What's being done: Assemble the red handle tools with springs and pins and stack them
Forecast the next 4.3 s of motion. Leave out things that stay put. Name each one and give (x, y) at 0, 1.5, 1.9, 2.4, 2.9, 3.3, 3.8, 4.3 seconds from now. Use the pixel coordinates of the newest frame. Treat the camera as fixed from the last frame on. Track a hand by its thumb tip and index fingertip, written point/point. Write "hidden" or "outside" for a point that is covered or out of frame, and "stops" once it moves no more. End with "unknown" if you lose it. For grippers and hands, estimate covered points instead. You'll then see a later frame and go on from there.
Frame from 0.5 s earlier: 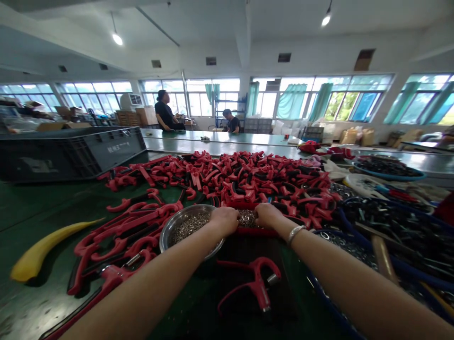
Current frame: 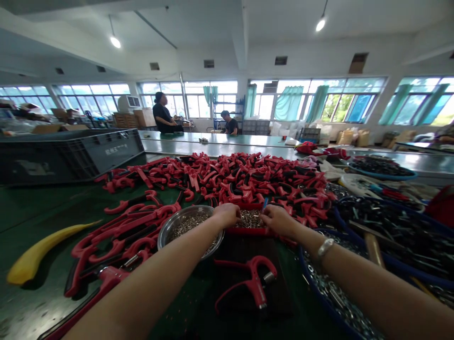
red and black hand gripper with spring: (253, 278) (256, 277) (257, 278) (264, 290) (256, 282) stops
left hand: (240, 219)/(238, 214) (259, 266)/(255, 263) (269, 339)/(257, 278) (262, 303)/(259, 285) (253, 262)/(241, 257) (246, 264)/(246, 249) (244, 264)/(242, 245) (245, 263)/(242, 245)
right hand: (257, 217)/(259, 218) (281, 270)/(270, 265) (303, 292)/(271, 265) (291, 294)/(275, 281) (269, 263)/(266, 262) (266, 262)/(263, 264) (264, 208)/(270, 207) (259, 202)/(263, 200)

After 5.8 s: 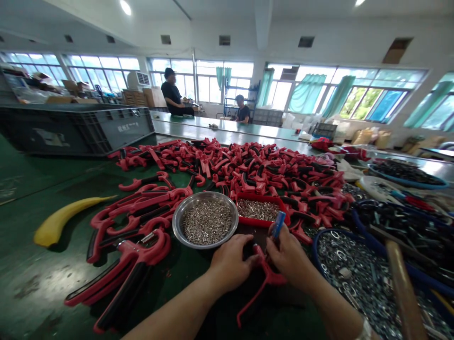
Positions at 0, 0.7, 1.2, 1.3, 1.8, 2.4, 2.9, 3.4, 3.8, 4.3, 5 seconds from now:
blue-handled awl: (278, 228) (286, 233) (287, 248) (284, 249) (289, 198) (265, 198) stops
left hand: (258, 255)/(253, 236) (259, 256)/(253, 235) (258, 256)/(253, 236) (258, 256)/(254, 237) (260, 256)/(254, 233) (212, 224)/(211, 223) (213, 220)/(212, 221) (214, 218)/(212, 220) (227, 223)/(228, 224) (262, 255)/(261, 258) (278, 253)/(272, 263)
right hand: (268, 237)/(271, 232) (272, 238)/(278, 235) (272, 251)/(274, 249) (271, 248)/(274, 247) (277, 205)/(282, 204) (219, 222)/(222, 217) (220, 219)/(224, 219) (288, 252)/(283, 252) (286, 253)/(281, 253) (289, 258)/(281, 262) (277, 256)/(269, 251)

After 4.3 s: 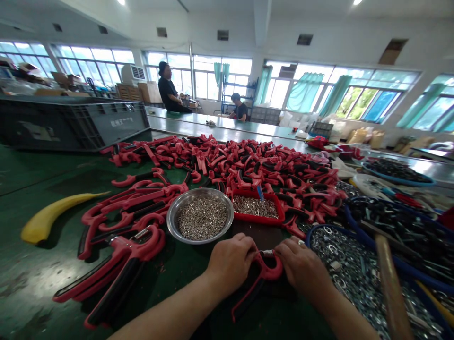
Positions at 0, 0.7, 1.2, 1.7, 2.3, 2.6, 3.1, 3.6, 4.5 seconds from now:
left hand: (256, 250)/(255, 253) (272, 247)/(265, 257) (265, 240)/(261, 248) (252, 252)/(250, 250) (252, 250)/(252, 250) (247, 252)/(254, 255) (260, 252)/(263, 253) stops
right hand: (282, 253)/(275, 256) (270, 250)/(263, 245) (272, 252)/(269, 254) (266, 259)/(262, 260) (273, 268)/(260, 257) (279, 277)/(259, 260) (277, 284)/(262, 261) (280, 287)/(263, 262) (280, 290)/(264, 264)

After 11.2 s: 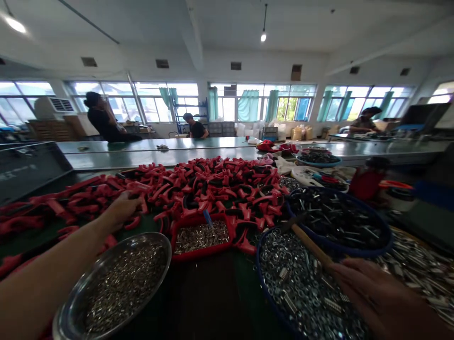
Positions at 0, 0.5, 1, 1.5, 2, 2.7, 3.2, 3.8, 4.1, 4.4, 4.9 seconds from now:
single red and black handle: hidden (232, 282) (275, 275) (269, 262) (248, 303) (243, 317) outside outside outside outside outside
small metal eye nut: hidden hidden hidden (321, 294) (285, 301) (272, 315) (279, 326) outside outside (247, 314) (245, 307)

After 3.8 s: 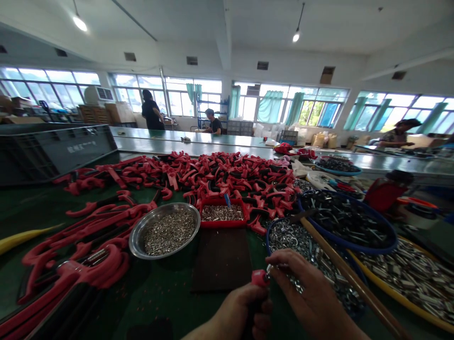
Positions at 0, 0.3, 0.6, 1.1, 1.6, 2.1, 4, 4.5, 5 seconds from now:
single red and black handle: (258, 288) (266, 304) (256, 286) (254, 284) (253, 283) (246, 269) (234, 263) (238, 261) (238, 264)
small metal eye nut: (270, 270) (272, 278) (260, 259) (257, 258) (257, 267) (250, 255) (237, 249) stops
left hand: (267, 290)/(264, 299) (280, 324)/(269, 316) (259, 267)/(268, 283) (256, 264)/(263, 286) (255, 265)/(266, 288) (250, 254)/(255, 271) (241, 269)/(243, 276) (250, 256)/(246, 257) (249, 259)/(246, 258)
right hand: (275, 269)/(267, 265) (268, 272)/(265, 269) (293, 246)/(287, 246) (284, 250)/(283, 251) (271, 279)/(257, 267) (327, 225)/(329, 221) unknown

